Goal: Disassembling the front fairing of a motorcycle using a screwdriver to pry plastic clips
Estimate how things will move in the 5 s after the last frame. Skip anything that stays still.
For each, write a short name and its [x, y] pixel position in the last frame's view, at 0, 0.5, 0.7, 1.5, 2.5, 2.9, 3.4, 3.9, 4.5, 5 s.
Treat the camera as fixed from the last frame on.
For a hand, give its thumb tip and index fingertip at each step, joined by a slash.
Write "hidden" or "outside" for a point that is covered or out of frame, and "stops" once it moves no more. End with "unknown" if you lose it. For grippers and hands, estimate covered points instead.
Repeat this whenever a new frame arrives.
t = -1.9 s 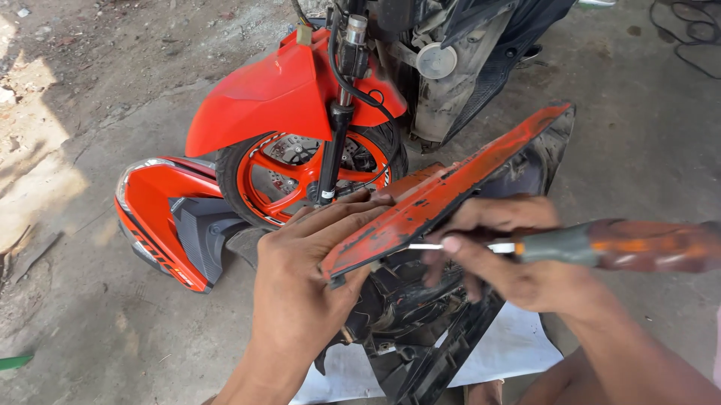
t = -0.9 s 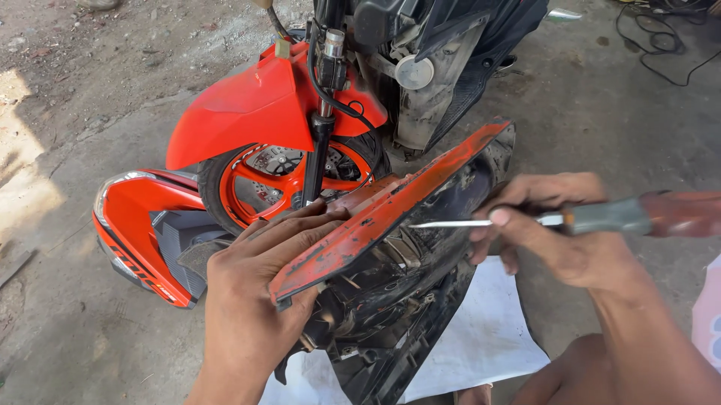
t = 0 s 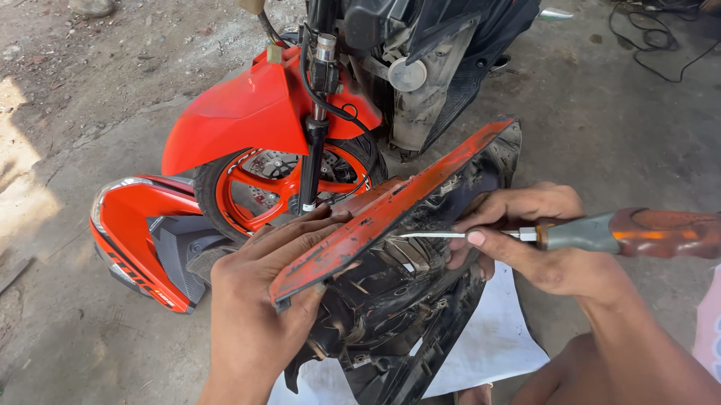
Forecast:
black and orange fairing panel: [392, 276] [395, 279] [396, 281] [401, 286] [401, 294] [402, 303] [406, 309] [403, 298] [391, 287] [381, 307]
screwdriver with orange and grey handle: [569, 235] [553, 245] [556, 245] [557, 257] [538, 287] [516, 297] [525, 299] [561, 270] [458, 360] [515, 337]
left hand: [332, 284]/[343, 228] [335, 295]/[350, 231] [349, 288]/[353, 234] [357, 285]/[364, 236] [360, 257]/[348, 233] [360, 251]/[354, 233] [381, 265]/[378, 236] [361, 266]/[362, 237] [350, 239]/[343, 217] [370, 270]/[357, 238]
right hand: [473, 239]/[465, 237] [457, 257]/[445, 248] [464, 256]/[452, 248] [462, 268]/[460, 261] [465, 292]/[455, 276] [438, 295]/[423, 284] [442, 303]/[431, 288] [479, 287]/[470, 266] [420, 309]/[417, 305] [445, 310]/[431, 299]

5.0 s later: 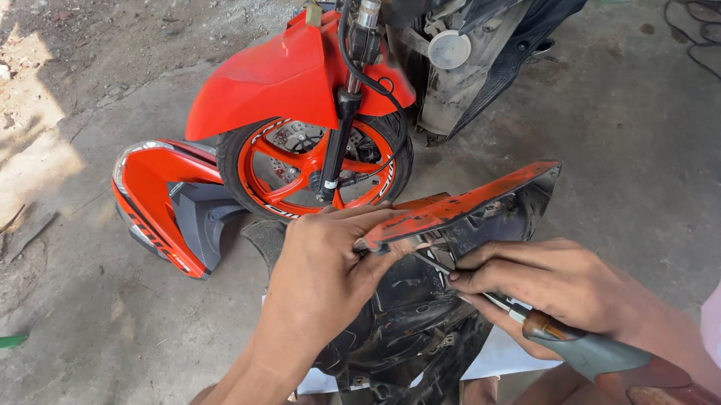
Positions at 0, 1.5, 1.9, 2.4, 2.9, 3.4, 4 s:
black and orange fairing panel: [411, 292] [400, 289] [402, 286] [419, 275] [431, 280] [429, 293] [427, 298]
screwdriver with orange and grey handle: [558, 335] [519, 310] [508, 304] [543, 264] [567, 251] [569, 288] [561, 306]
left hand: [402, 253]/[389, 219] [375, 260]/[373, 215] [382, 230]/[380, 204] [349, 206]/[340, 227] [354, 206]/[361, 199] [348, 198]/[356, 184] [348, 203]/[354, 186]
right hand: [478, 301]/[466, 288] [415, 277]/[417, 270] [429, 257]/[426, 248] [452, 246]/[457, 233] [483, 249]/[465, 230] [498, 275]/[466, 258] [480, 280]/[456, 262]

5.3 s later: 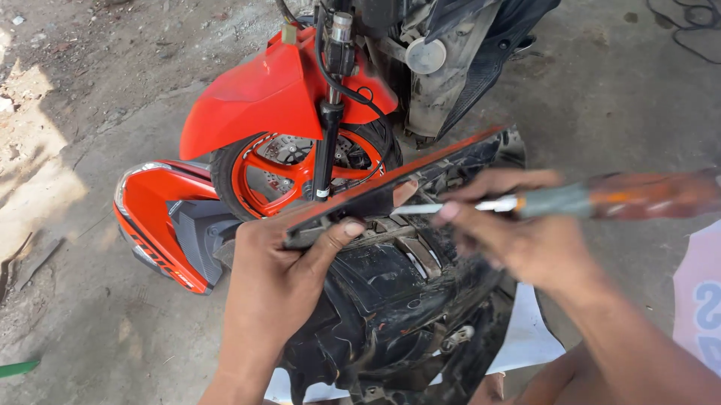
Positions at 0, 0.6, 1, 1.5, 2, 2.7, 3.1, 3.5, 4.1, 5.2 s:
black and orange fairing panel: [400, 276] [401, 284] [404, 276] [404, 267] [404, 279] [407, 272] [408, 271] [416, 282] [422, 260] [424, 250]
screwdriver with orange and grey handle: [552, 202] [477, 265] [472, 255] [497, 238] [482, 219] [474, 210] [469, 206] [482, 288] [419, 361] [416, 357]
left hand: [351, 229]/[350, 213] [358, 218]/[353, 204] [332, 207]/[331, 218] [333, 203]/[332, 221] [348, 211]/[344, 209] [337, 198]/[333, 227] [331, 191]/[340, 204] [318, 185]/[328, 223] [321, 180]/[345, 198] [326, 179]/[346, 210]
right hand: [448, 214]/[448, 212] [385, 268]/[381, 255] [388, 261]/[378, 245] [406, 245]/[400, 227] [390, 230]/[402, 240] [386, 224]/[400, 226] [378, 229]/[400, 227] [387, 257]/[400, 248] [379, 292]/[373, 282] [371, 287]/[371, 280]

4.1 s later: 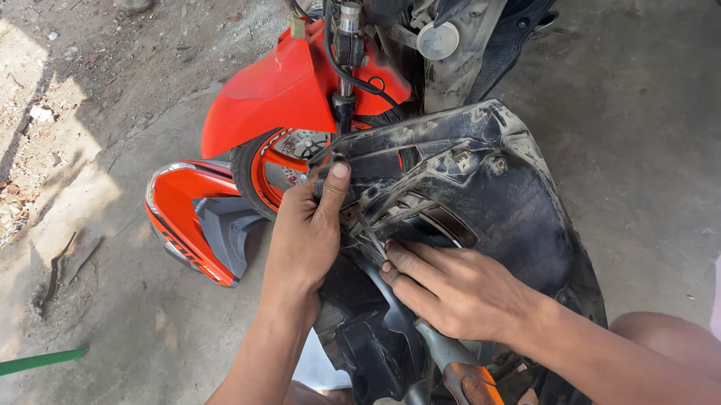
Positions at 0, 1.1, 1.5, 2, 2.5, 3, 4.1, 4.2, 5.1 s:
black and orange fairing panel: [445, 247] [448, 237] [448, 236] [450, 232] [451, 236] [450, 234] [452, 228] [451, 238] [449, 248]
screwdriver with orange and grey handle: [445, 349] [442, 345] [436, 341] [436, 335] [419, 339] [435, 338] [455, 323] [436, 340] [421, 355]
left hand: [340, 168]/[365, 187] [345, 168]/[366, 198] [344, 166]/[363, 201] [345, 168]/[368, 189] [346, 165]/[368, 191] [343, 168]/[364, 197] [346, 169]/[367, 179] [345, 168]/[368, 180] [339, 166]/[361, 190]
right hand: [402, 280]/[395, 270] [394, 275]/[394, 269] [389, 267]/[393, 268] [390, 260]/[398, 266] [376, 261]/[393, 274] [382, 267]/[392, 266] [401, 271]/[409, 265] [390, 278]/[392, 271] [372, 287]/[379, 285]

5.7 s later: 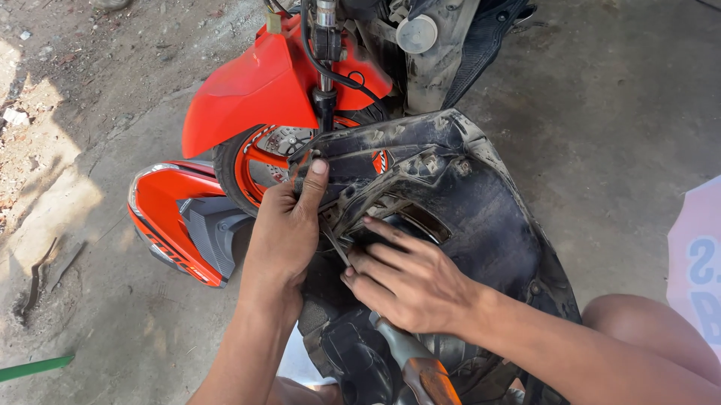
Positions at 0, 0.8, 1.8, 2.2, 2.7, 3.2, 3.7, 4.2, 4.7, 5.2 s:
black and orange fairing panel: [434, 242] [429, 249] [434, 249] [433, 251] [416, 287] [424, 270] [426, 266] [428, 268] [430, 270] [420, 272]
screwdriver with orange and grey handle: [400, 343] [377, 347] [386, 342] [383, 335] [448, 286] [470, 250] [465, 216] [473, 210] [477, 213] [468, 229]
left hand: [317, 165]/[341, 189] [317, 164]/[341, 193] [319, 167]/[346, 184] [318, 166]/[343, 181] [319, 163]/[345, 180] [323, 161]/[349, 178] [326, 165]/[350, 180] [329, 165]/[351, 179] [333, 166]/[359, 173] [332, 169]/[354, 178]
right hand: [350, 279]/[359, 279] [338, 278]/[359, 288] [340, 274]/[362, 279] [340, 271]/[355, 270] [387, 267]/[374, 253] [412, 252]/[390, 240] [400, 236]/[387, 227] [406, 232]/[394, 221] [413, 235]/[403, 228] [411, 245]/[395, 237]

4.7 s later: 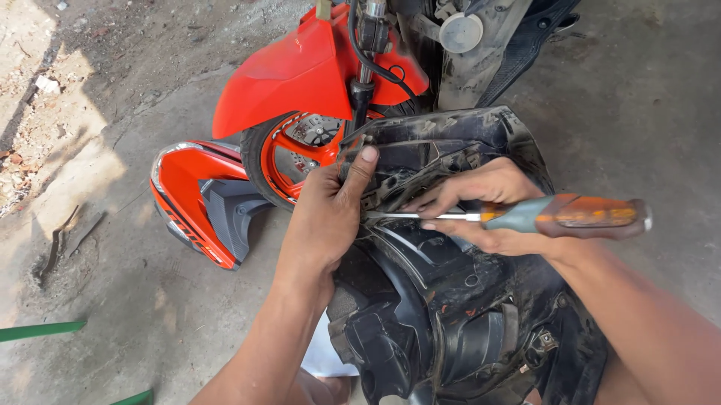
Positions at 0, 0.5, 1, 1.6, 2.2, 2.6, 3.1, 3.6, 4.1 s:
black and orange fairing panel: [456, 268] [444, 270] [431, 273] [419, 272] [430, 252] [430, 245] [434, 244] [396, 308] [390, 318]
screwdriver with orange and grey handle: [509, 215] [499, 231] [497, 285] [520, 308] [439, 344] [453, 330] [462, 328] [449, 358] [441, 349]
left hand: [368, 154]/[390, 165] [366, 157]/[384, 169] [356, 161]/[367, 195] [348, 155]/[362, 182] [356, 164]/[335, 207] [356, 162]/[337, 205] [358, 161]/[344, 205] [368, 177]/[345, 205] [384, 187]/[362, 214]
right hand: [440, 232]/[431, 224] [438, 242]/[422, 232] [426, 238]/[438, 238] [440, 267]/[428, 249] [384, 286]/[368, 279] [392, 275]/[375, 270] [397, 278]/[383, 269] [401, 308]/[372, 281] [395, 304]/[379, 281]

